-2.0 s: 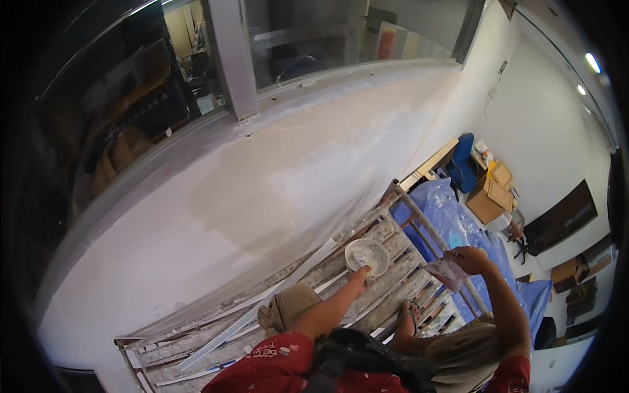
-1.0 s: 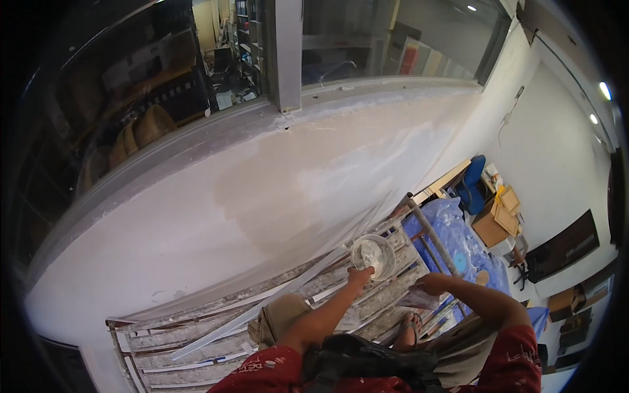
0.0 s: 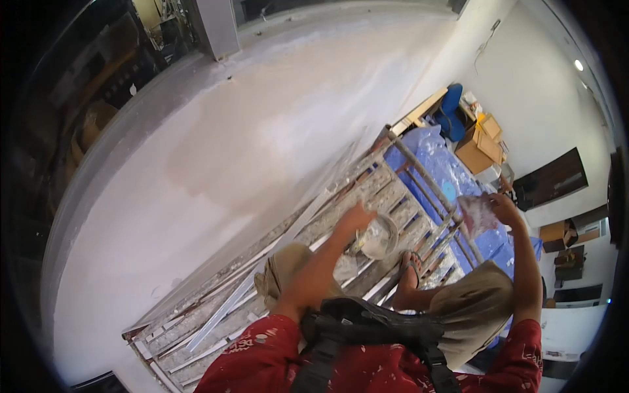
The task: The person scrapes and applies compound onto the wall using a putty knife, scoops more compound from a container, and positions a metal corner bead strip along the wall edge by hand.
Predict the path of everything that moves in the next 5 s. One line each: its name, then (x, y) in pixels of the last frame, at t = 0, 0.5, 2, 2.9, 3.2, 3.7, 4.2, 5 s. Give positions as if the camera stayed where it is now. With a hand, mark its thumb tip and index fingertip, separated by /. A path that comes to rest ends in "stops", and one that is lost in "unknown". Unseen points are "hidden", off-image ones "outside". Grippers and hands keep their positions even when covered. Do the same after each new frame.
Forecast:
long metal corner bead strip: (265, 263) (260, 272) (406, 117) (427, 92) (435, 94) (439, 105) (443, 104) (443, 92)
left hand: (375, 214)/(355, 199) (258, 283)/(247, 270) (414, 134)/(423, 100) (404, 112)/(402, 87) (409, 116)/(391, 95) (416, 136)/(397, 127) (429, 143)/(415, 110) (422, 114)/(422, 87)
right hand: (491, 205)/(487, 201) (408, 270)/(409, 261) (453, 97)/(438, 97) (457, 89)/(449, 88) (461, 90)/(447, 87) (463, 91)/(448, 89) (456, 94)/(446, 91) (454, 93)/(443, 92)

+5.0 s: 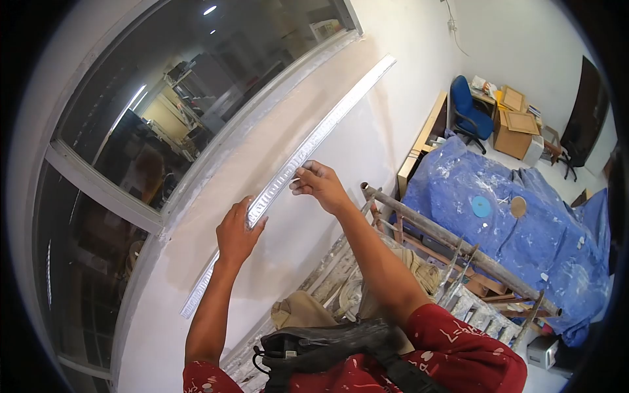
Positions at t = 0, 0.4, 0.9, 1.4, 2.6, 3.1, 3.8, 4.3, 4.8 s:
long metal corner bead strip: (279, 183) (256, 174) (225, 192) (238, 203) (233, 134) (235, 135) (235, 139) (231, 143) (226, 145)
left hand: (263, 219)/(251, 198) (265, 215)/(246, 202) (261, 196)/(248, 199) (277, 255)/(275, 229) (224, 155)/(216, 138) (232, 152)/(223, 136) (234, 153)/(224, 137) (231, 155)/(221, 138) (227, 159)/(217, 141)
right hand: (301, 169)/(297, 173) (313, 158)/(306, 162) (284, 197)/(278, 187) (291, 202)/(308, 197) (332, 162)/(332, 163) (327, 166)/(327, 167) (317, 172)/(320, 175) stops

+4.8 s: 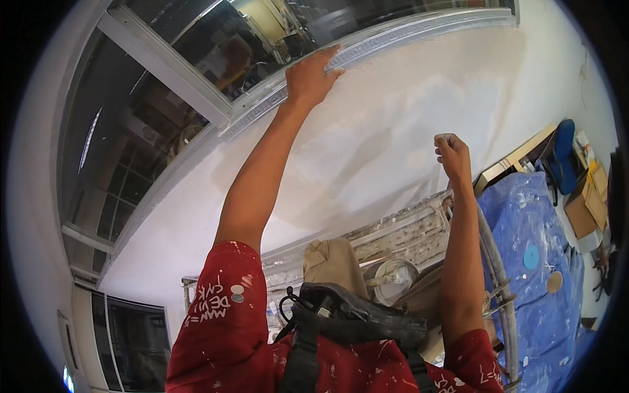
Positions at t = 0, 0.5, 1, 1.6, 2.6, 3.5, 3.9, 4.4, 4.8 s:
long metal corner bead strip: (349, 55) (346, 59) (349, 57) (353, 59) (363, 56) stops
right hand: (439, 137)/(437, 141) (435, 138)/(434, 143) (432, 140)/(430, 143) (438, 145)/(435, 148) (437, 148)/(435, 150) (436, 148)/(433, 149) (437, 148)/(433, 149) (433, 150)/(430, 151) (419, 155)/(417, 155)

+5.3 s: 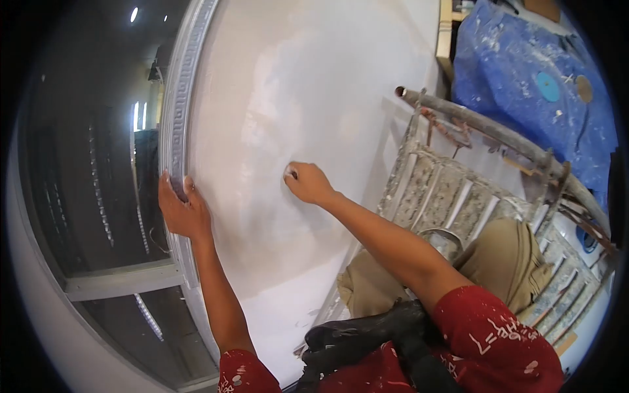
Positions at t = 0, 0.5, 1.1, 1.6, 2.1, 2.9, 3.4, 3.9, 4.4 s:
long metal corner bead strip: (178, 142) (170, 132) (167, 126) (170, 117) (174, 115) (167, 173) (167, 176) (173, 174) (170, 186)
left hand: (187, 176)/(164, 173) (187, 173)/(164, 174) (186, 174)/(164, 175) (184, 176)/(163, 174) (186, 175)/(165, 174) (179, 186)/(155, 180) (181, 188)/(155, 182) (184, 188)/(163, 180) (183, 188)/(158, 186)
right hand: (288, 178)/(291, 179) (225, 154)/(222, 149) (237, 134)/(232, 122) (242, 131)/(239, 125) (241, 130)/(237, 125) (214, 262)/(214, 254) (308, 264)/(307, 257) (312, 276)/(310, 265) (302, 285)/(302, 268)

